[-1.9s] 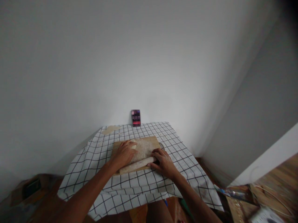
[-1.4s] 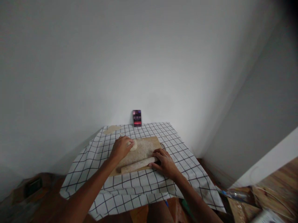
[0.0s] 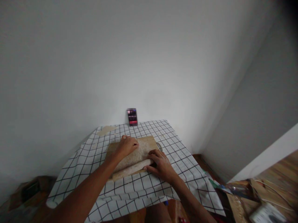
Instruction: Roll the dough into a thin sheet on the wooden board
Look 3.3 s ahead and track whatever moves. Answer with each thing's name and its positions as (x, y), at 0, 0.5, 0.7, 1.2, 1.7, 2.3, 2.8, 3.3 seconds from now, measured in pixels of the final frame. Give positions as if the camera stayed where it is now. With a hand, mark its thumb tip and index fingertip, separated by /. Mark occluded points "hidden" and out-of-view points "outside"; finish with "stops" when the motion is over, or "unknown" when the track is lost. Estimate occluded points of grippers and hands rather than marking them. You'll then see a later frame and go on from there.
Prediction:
pale dough: (133, 143) (130, 145) (129, 146) (127, 148) (131, 149) (132, 150) (131, 153) (131, 153)
wooden rolling pin: (133, 168) (132, 169) (133, 169) (134, 169) (136, 168) (135, 160) (132, 149) (133, 150)
left hand: (138, 145)/(138, 148) (140, 145)/(139, 148) (138, 138)/(138, 141) (122, 142)/(122, 143) (131, 148)/(132, 147) (133, 143)/(132, 147) (124, 144)/(125, 139) (122, 144)/(125, 140)
right hand: (144, 167)/(146, 159) (144, 167)/(147, 159) (145, 168)/(146, 159) (146, 168)/(147, 161) (146, 168)/(147, 161) (145, 160)/(148, 156) (138, 147)/(141, 146) unknown

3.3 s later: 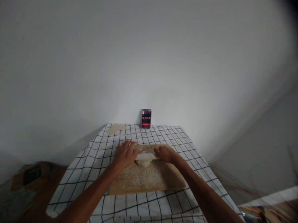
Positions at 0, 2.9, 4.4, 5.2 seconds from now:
left hand: (134, 148)/(137, 143) (136, 150)/(138, 145) (137, 150)/(139, 145) (138, 153)/(139, 145)

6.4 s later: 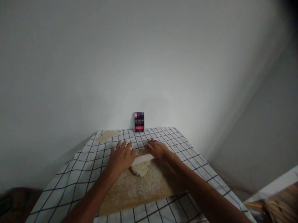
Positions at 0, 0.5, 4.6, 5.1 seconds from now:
wooden rolling pin: (142, 159) (142, 159) (139, 158) (139, 168)
left hand: (130, 151)/(132, 147) (132, 150)/(133, 144) (129, 148)/(130, 144) (128, 166)/(133, 160)
right hand: (146, 144)/(145, 149) (148, 145)/(146, 147) (147, 149)/(147, 150) (147, 164)/(147, 156)

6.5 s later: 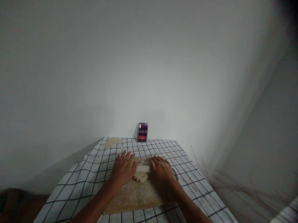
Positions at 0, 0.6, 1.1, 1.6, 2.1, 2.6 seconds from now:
wooden rolling pin: (143, 169) (142, 170) (142, 165) (142, 181) (143, 166) (143, 168)
right hand: (152, 162)/(149, 162) (150, 161)/(148, 163) (150, 158)/(149, 160) (151, 184)/(149, 170) (150, 155)/(149, 156) (151, 163)/(149, 161)

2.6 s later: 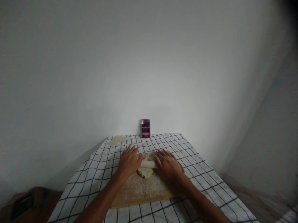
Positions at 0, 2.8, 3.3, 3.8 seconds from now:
wooden rolling pin: (148, 164) (150, 173) (150, 166) (153, 176)
left hand: (141, 155)/(139, 150) (142, 161)/(141, 153) (143, 152)/(141, 148) (144, 166)/(145, 159)
right hand: (155, 158)/(154, 157) (155, 165)/(158, 163) (158, 155)/(155, 154) (163, 169)/(158, 164)

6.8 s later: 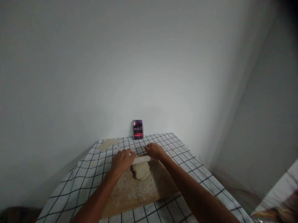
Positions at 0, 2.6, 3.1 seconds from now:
wooden rolling pin: (141, 160) (158, 140) (159, 138)
right hand: (145, 146)/(147, 151) (165, 140)/(163, 154) (165, 140)/(164, 153)

